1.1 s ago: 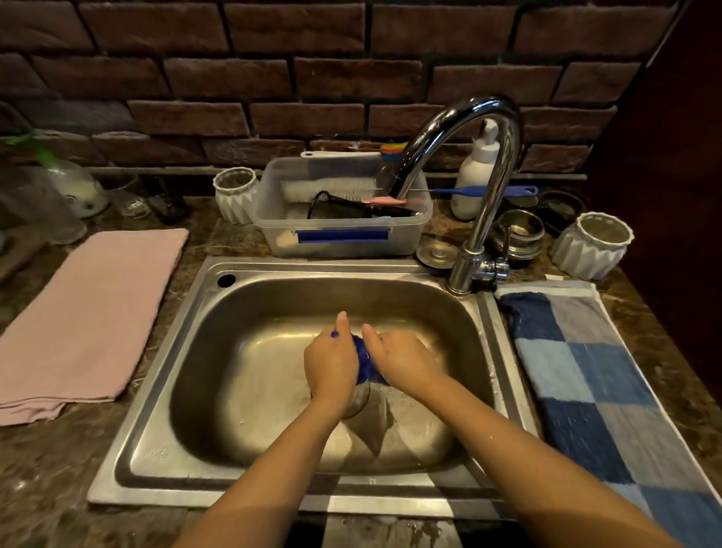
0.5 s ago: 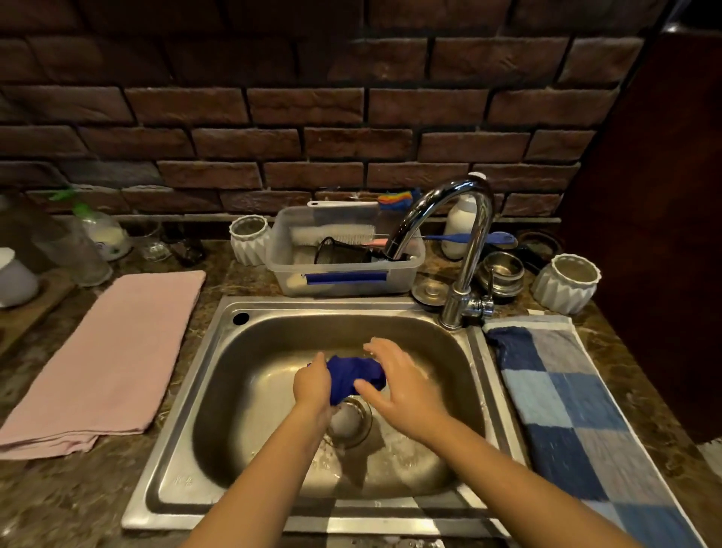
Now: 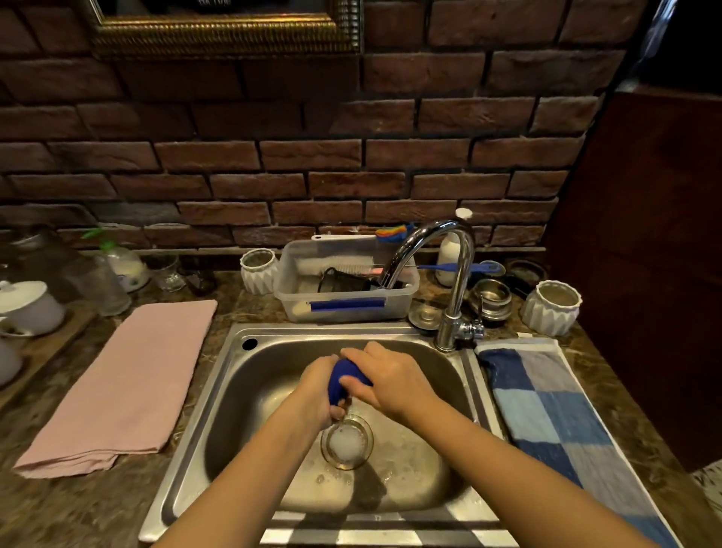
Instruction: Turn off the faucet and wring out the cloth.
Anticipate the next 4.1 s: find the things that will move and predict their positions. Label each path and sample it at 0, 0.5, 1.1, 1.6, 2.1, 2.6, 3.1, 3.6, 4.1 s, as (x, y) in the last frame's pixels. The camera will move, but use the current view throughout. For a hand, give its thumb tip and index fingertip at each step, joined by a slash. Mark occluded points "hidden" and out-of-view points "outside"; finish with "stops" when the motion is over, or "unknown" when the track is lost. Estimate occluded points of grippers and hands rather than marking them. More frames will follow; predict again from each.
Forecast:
dark blue cloth: (344, 379) (339, 362) (369, 359) (364, 372) (318, 466) outside outside outside outside
left hand: (340, 359)/(353, 378) (317, 323)/(330, 350) (348, 306)/(357, 342) (342, 324)/(356, 361) (265, 426)/(295, 428) outside outside (164, 547)/(199, 523) outside
right hand: (341, 374)/(341, 348) (344, 343)/(350, 364) (365, 325)/(356, 347) (380, 335)/(376, 354) (319, 449)/(330, 447) (353, 547)/outside outside outside outside

